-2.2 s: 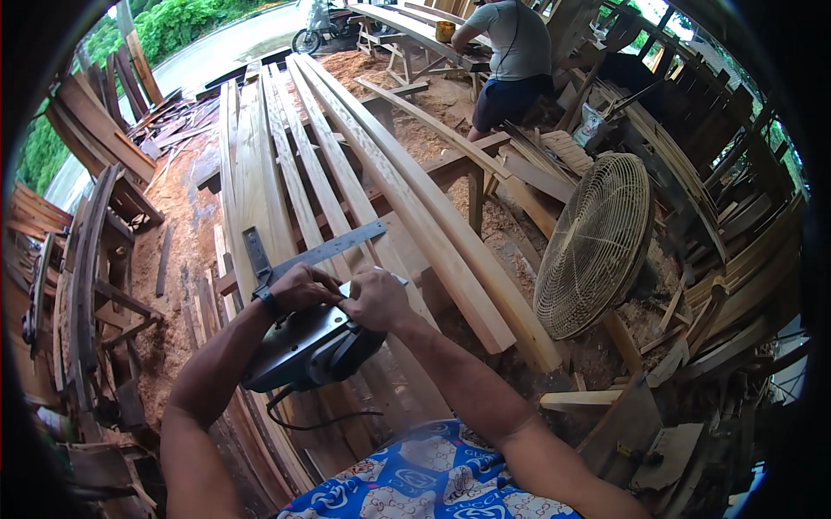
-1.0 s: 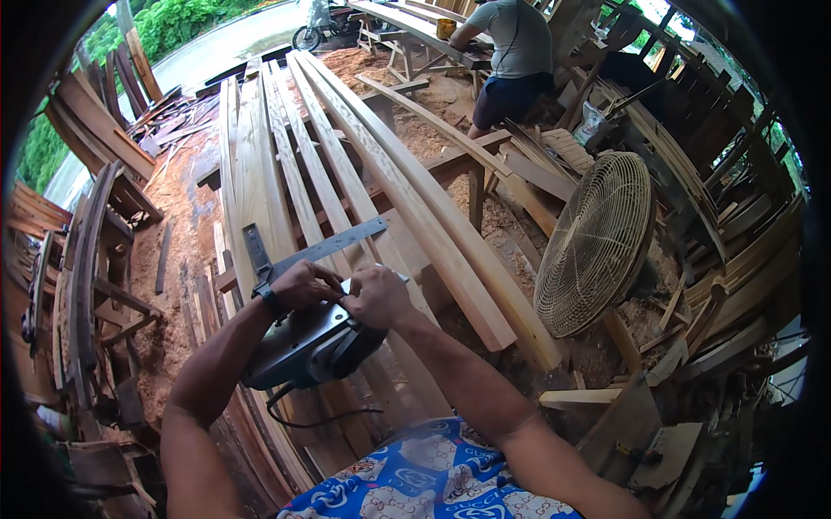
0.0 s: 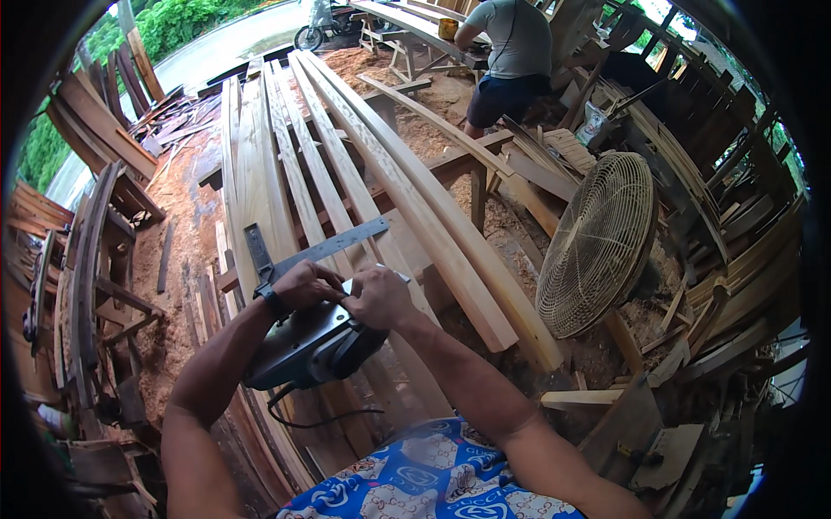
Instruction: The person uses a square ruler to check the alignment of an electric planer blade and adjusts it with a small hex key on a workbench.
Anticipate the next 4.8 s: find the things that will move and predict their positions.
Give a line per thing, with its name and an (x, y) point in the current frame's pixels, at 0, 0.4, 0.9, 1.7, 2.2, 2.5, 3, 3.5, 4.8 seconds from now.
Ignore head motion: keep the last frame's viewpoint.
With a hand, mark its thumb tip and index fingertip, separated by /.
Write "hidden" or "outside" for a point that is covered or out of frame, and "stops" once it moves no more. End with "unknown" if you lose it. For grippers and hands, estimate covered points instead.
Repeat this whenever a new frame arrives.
right hand: (347, 300)/(356, 297) (351, 298)/(354, 293) (347, 300)/(353, 294) (347, 300)/(354, 297) (349, 299)/(355, 297) (350, 299)/(354, 297) (345, 302)/(353, 298) (367, 284)/(358, 278) (353, 295)/(343, 292)

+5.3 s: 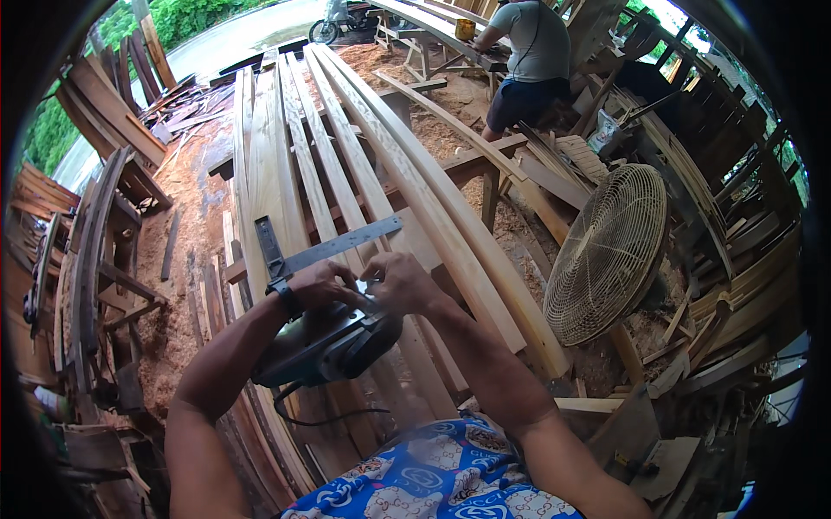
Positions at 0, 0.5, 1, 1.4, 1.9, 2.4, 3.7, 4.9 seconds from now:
right hand: (376, 284)/(365, 279) (369, 299)/(359, 293) (360, 297)/(354, 291) (362, 295)/(355, 290) (352, 298)/(362, 290) (348, 294)/(362, 283) (350, 299)/(362, 288) (359, 300)/(362, 291)

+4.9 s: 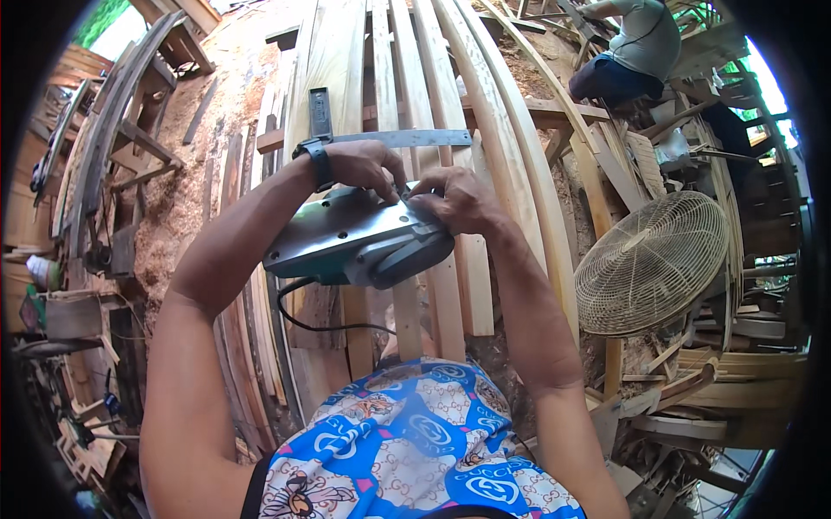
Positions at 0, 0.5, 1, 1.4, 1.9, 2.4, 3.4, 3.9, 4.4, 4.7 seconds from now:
left hand: (390, 203)/(398, 189) (393, 202)/(400, 189) (383, 199)/(384, 190) (395, 185)/(395, 185) (397, 184)/(394, 184) (397, 183)/(396, 184) stops
right hand: (411, 203)/(415, 196) (403, 201)/(418, 189) (401, 204)/(417, 204) (419, 179)/(418, 176) (434, 187)/(410, 187) (421, 188)/(413, 187) (423, 191)/(418, 186) (410, 190)/(424, 190) (403, 181)/(422, 180) (404, 190)/(417, 185)

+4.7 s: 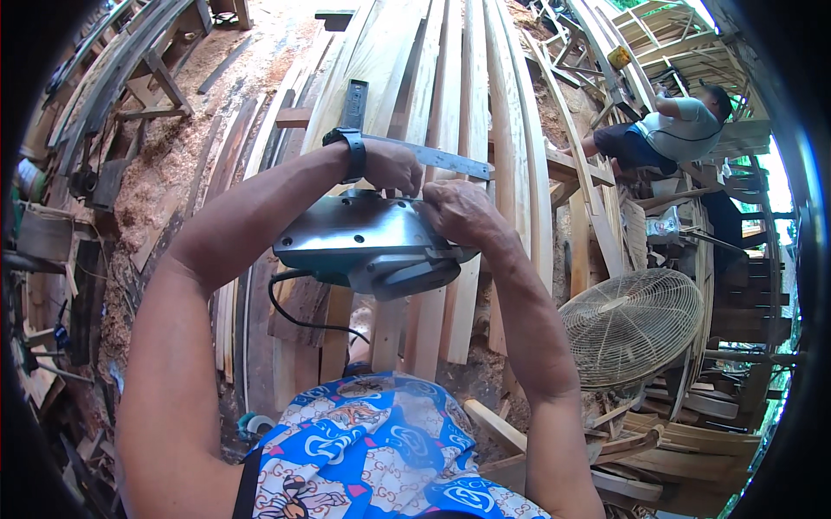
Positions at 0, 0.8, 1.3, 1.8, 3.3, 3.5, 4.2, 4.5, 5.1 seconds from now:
green electric planer: (371, 241) (398, 242) (423, 281) stops
small metal socket: hidden (508, 298) (458, 487) (426, 505) (434, 499) stops
left hand: (410, 191)/(411, 196) (381, 192)/(381, 182) (398, 226)/(398, 214) (406, 274)/(404, 258) (383, 250)/(380, 229) (380, 247)/(377, 226) (373, 242)/(370, 219) (368, 239)/(366, 217) (361, 238)/(364, 210)
right hand: (420, 207)/(431, 205) (510, 299)/(506, 297) (459, 487)/(461, 484) (427, 504)/(427, 505) (432, 499)/(436, 494) (432, 497)/(436, 494) (435, 494)/(436, 492) (434, 494)/(433, 493) (429, 491)/(429, 489)

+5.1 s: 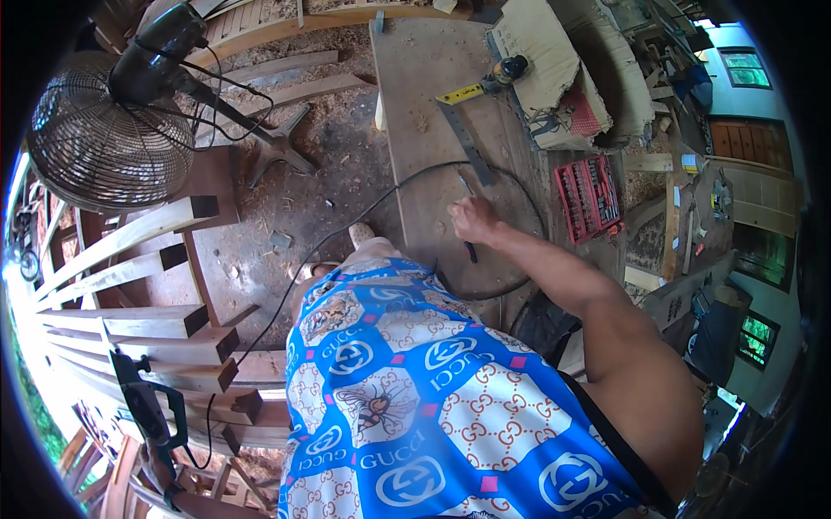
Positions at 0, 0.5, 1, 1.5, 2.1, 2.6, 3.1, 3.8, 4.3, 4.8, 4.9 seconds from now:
small metal socket: (461, 211) (462, 210) (408, 214) (293, 231) (308, 233) (326, 228) stops
ratchet wrench with red and black handle: (469, 244) (469, 244) (469, 244) (469, 244) (463, 225) (372, 238) (348, 236) stops
left hand: (154, 450)/(150, 435) (153, 450)/(146, 438) (147, 377)/(135, 361) (292, 239)/(300, 223) (298, 242)/(302, 226) (314, 233)/(322, 223) (317, 237)/(321, 227) (316, 238)/(322, 225) (319, 240)/(321, 225) stops
right hand: (457, 218)/(457, 216) (463, 212)/(463, 209) (417, 219)/(409, 213) (313, 242)/(304, 223) (460, 229)/(467, 217) (384, 228)/(353, 202) (362, 238)/(338, 202) (366, 241)/(337, 205) stops

